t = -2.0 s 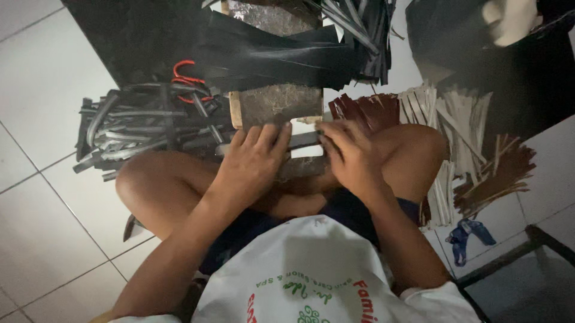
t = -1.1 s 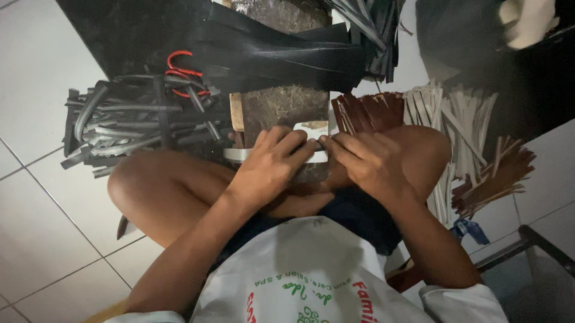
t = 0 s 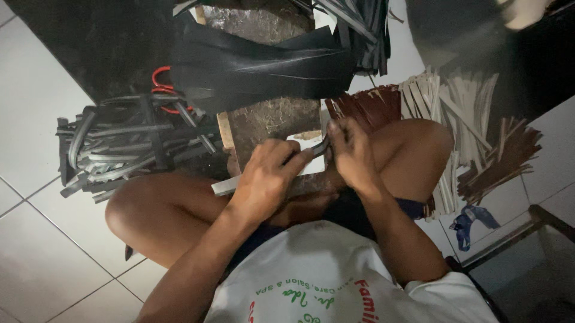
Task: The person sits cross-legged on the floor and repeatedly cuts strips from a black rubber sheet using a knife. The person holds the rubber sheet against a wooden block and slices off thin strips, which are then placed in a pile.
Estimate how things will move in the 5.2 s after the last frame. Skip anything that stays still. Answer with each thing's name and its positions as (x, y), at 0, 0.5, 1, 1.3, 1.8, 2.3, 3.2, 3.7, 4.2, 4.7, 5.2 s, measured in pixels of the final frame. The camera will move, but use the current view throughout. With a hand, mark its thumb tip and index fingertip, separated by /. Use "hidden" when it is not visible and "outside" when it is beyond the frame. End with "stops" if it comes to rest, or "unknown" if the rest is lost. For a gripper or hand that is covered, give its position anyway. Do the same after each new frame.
black strip with grey backing: (280, 168) (293, 160) (308, 155) (316, 152) (322, 146) (326, 141) (425, 76) hidden hidden hidden hidden
black strip with grey backing: hidden hidden hidden hidden hidden hidden hidden (278, 64) (272, 157) (262, 165) (267, 165)
left hand: (296, 169)/(308, 153) (296, 169)/(309, 152) (295, 168)/(309, 151) (294, 170)/(309, 151) (293, 171)/(310, 151) (300, 171)/(317, 151) (278, 130)/(275, 118) (257, 97)/(266, 68) (274, 179)/(273, 160) (299, 167)/(303, 152) (290, 176)/(302, 157)
right hand: (332, 125)/(327, 130) (334, 119)/(331, 126) (336, 111)/(335, 114) (337, 109)/(337, 112) (333, 104)/(336, 110) (328, 95)/(335, 103) (504, 45)/(501, 54) (310, 94)/(316, 69) (319, 164)/(310, 156) (328, 156)/(321, 144) (334, 161)/(323, 153)

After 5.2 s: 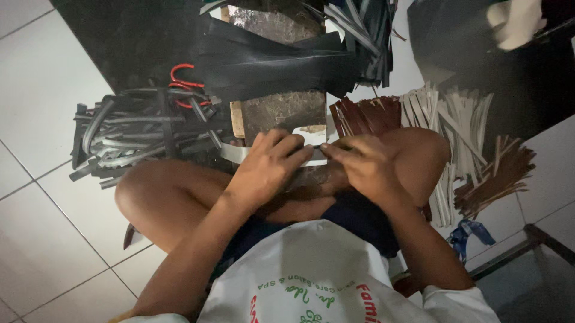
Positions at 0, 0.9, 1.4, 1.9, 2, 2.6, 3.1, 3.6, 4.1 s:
black strip with grey backing: (274, 154) (285, 156) (315, 151) (326, 148) (328, 145) (350, 131) (323, 170) (294, 151) (281, 153)
left hand: (295, 165)/(308, 148) (297, 159)/(312, 144) (297, 157)/(313, 144) (300, 158)/(317, 144) (300, 158)/(317, 145) (314, 161)/(329, 144) (337, 166)/(348, 132) (305, 164)/(310, 138) (305, 163)/(313, 143)
right hand: (337, 156)/(328, 147) (337, 129)/(332, 134) (346, 123)/(342, 129) (343, 116)/(347, 121) (343, 114)/(347, 120) (394, 87)/(403, 91) (325, 277)/(326, 258) (327, 154)/(324, 140) (333, 149)/(326, 142)

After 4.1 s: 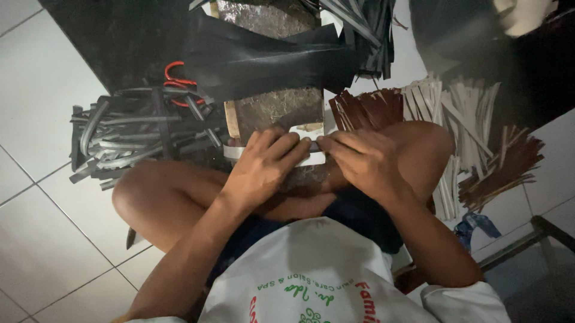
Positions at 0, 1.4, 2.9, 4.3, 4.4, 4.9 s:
black strip with grey backing: (276, 151) (280, 154) (313, 146) (312, 143) (314, 142) (320, 139)
right hand: (329, 146)/(321, 139) (333, 123)/(331, 128) (339, 108)/(340, 114) (332, 132)/(328, 136) (333, 130)/(328, 133) (330, 125)/(326, 132)

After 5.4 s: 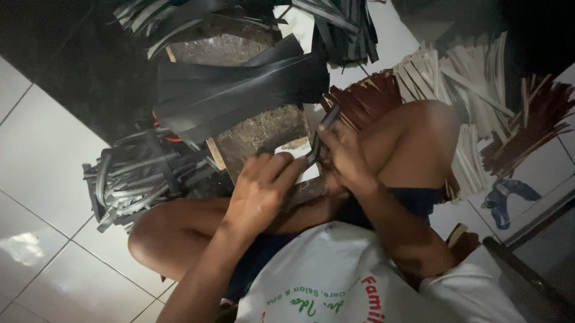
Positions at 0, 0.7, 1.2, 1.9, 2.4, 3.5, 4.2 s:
black strip with grey backing: (314, 151) (353, 140) (229, 29) hidden hidden hidden hidden
black strip with grey backing: hidden hidden hidden (258, 84) (233, 189) (265, 190) (269, 188)
left hand: (289, 179)/(304, 159) (316, 176)/(308, 144) (152, 62)/(156, 48) (237, 118)/(233, 93) (288, 191)/(282, 170) (295, 194)/(301, 168) (294, 193)/(297, 170)
right hand: (321, 128)/(317, 134) (373, 125)/(370, 122) (356, 10)/outside (302, 91)/(306, 66) (317, 184)/(302, 177) (330, 160)/(322, 147) (321, 138)/(318, 141)

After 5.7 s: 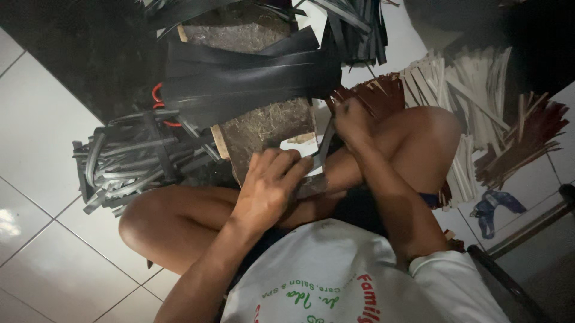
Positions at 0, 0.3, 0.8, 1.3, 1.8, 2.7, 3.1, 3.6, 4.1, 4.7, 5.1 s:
black strip with grey backing: (323, 150) (328, 140) (403, 184) (278, 170) (269, 177) (273, 179) (273, 177) (284, 172) (309, 160) (317, 155) (319, 151)
left hand: (297, 179)/(309, 158) (305, 181)/(314, 158) (351, 198)/(356, 173) (281, 184)/(283, 148) (307, 177)/(306, 162) (304, 176)/(313, 157) (295, 186)/(300, 166) (291, 177)/(302, 160) (291, 177)/(305, 160) (293, 176)/(306, 159) (296, 181)/(307, 159)
right hand: (336, 101)/(340, 106) (342, 95)/(348, 94) (444, 209)/(452, 191) (327, 160)/(323, 144) (328, 160)/(319, 150) (324, 143)/(324, 144) (327, 137)/(327, 139) (330, 128)/(331, 134) (335, 117)/(334, 125) (336, 110)/(338, 114) (335, 107)/(339, 111)

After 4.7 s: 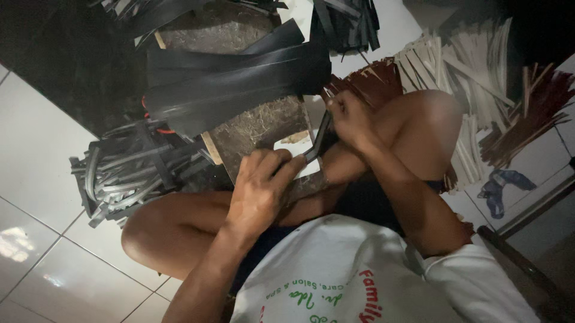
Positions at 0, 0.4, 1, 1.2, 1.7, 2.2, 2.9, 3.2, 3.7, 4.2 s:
black strip with grey backing: (314, 151) (317, 146) (320, 135) (323, 130) (399, 106) hidden hidden hidden hidden hidden
black strip with grey backing: hidden hidden hidden hidden hidden (264, 69) (263, 174) (262, 178) (262, 179) (266, 178)
left hand: (290, 176)/(301, 158) (293, 181)/(302, 158) (296, 179)/(309, 155) (303, 177)/(313, 156) (308, 162)/(307, 150) (230, 92)/(222, 60) (271, 187)/(262, 173) (290, 178)/(297, 159) (294, 175)/(297, 160) (291, 188)/(298, 165)
right hand: (331, 102)/(334, 105) (330, 98)/(335, 102) (328, 88)/(334, 90) (328, 74)/(324, 76) (502, 37)/(500, 41) (308, 70)/(306, 45) (326, 165)/(312, 160) (327, 162)/(318, 147) (325, 157)/(316, 150) (334, 153)/(323, 143)

